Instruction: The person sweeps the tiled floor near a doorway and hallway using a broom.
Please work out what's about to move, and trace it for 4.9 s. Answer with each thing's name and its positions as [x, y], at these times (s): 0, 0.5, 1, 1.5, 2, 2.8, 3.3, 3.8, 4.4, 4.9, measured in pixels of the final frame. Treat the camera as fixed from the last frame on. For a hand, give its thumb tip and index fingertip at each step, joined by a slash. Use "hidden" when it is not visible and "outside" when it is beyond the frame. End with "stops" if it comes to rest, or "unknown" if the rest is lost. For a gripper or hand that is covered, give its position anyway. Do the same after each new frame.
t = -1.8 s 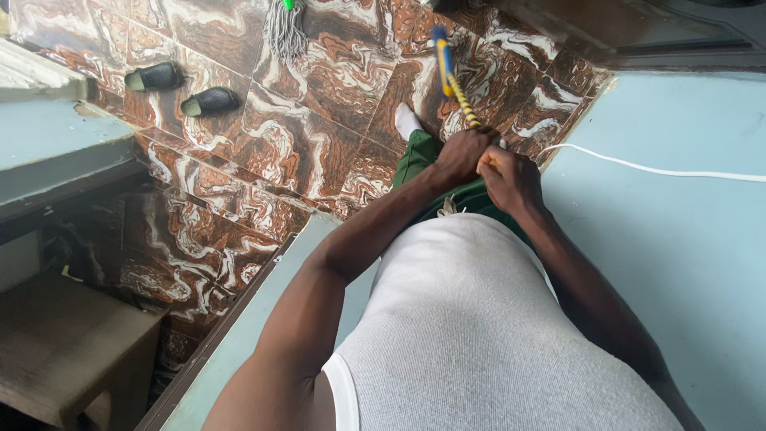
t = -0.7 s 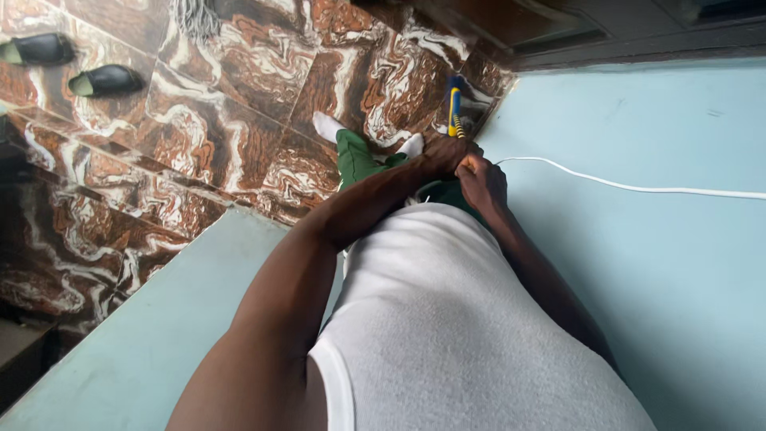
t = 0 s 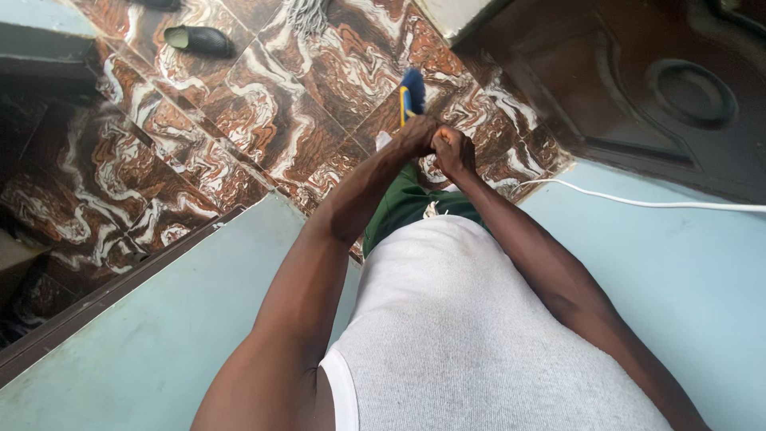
blue and yellow broom with striped handle: [409, 108] [373, 76] [406, 48] [345, 49] [342, 149] [299, 73] [324, 157] [333, 168] [330, 195] [339, 156]
left hand: [439, 142]/[439, 135] [433, 128]/[427, 122] [426, 97]/[429, 94] [398, 91]/[394, 85] [378, 111]/[374, 115] [333, 33]/[333, 45] [360, 120]/[354, 123] [364, 122]/[354, 125] [360, 133]/[352, 142] [357, 87]/[356, 97]
right hand: [436, 137]/[435, 145] [429, 125]/[423, 133] [416, 96]/[416, 95] [393, 105]/[399, 106] [372, 100]/[378, 103] [321, 46]/[323, 52] [348, 125]/[349, 128] [352, 130]/[351, 135] [347, 143]/[355, 142] [347, 105]/[356, 106]

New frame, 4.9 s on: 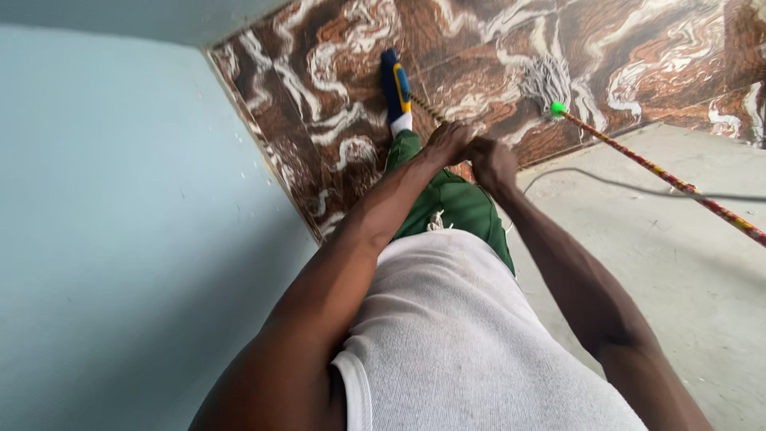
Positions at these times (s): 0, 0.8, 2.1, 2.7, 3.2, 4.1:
blue and yellow broom with striped handle: [421, 104] [400, 149] [442, 95] [345, 130] [358, 130] [396, 136]
left hand: [472, 145]/[464, 139] [457, 177]/[456, 170] [470, 143]/[464, 134] [390, 144]/[390, 134] [397, 155]/[397, 144] [437, 160]/[435, 147]
right hand: [470, 151]/[464, 156] [451, 175]/[451, 182] [454, 144]/[456, 156] [364, 154]/[372, 147] [362, 152]/[376, 169] [410, 171]/[413, 166]

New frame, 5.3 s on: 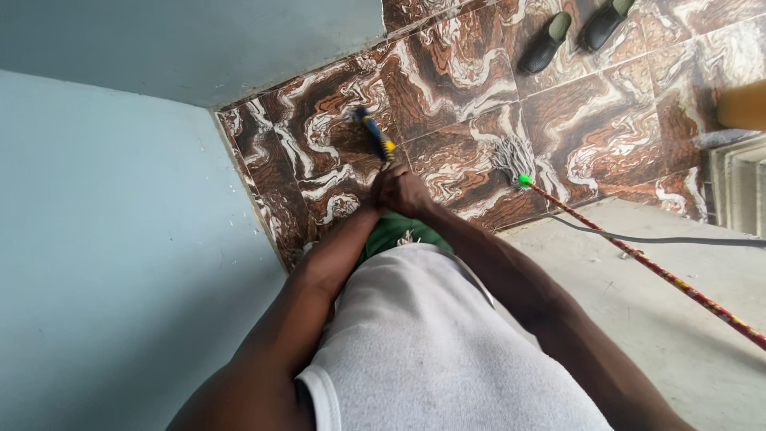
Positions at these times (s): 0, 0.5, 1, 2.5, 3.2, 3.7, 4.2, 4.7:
blue and yellow broom with striped handle: [387, 150] [399, 121] [373, 125] [451, 105] [482, 100] [434, 98] [421, 87] [338, 126]
left hand: [408, 179]/[408, 169] [404, 166]/[408, 147] [419, 159]/[421, 143] [489, 141]/[488, 129] [522, 138]/[520, 128] [478, 134]/[480, 114] [448, 134]/[447, 114] [391, 140]/[385, 139]
right hand: [383, 198]/[389, 194] [378, 173]/[383, 172] [390, 168]/[396, 166] [475, 141]/[475, 137] [508, 132]/[506, 133] [461, 130]/[464, 128] [419, 143]/[424, 138] [391, 148]/[391, 152]

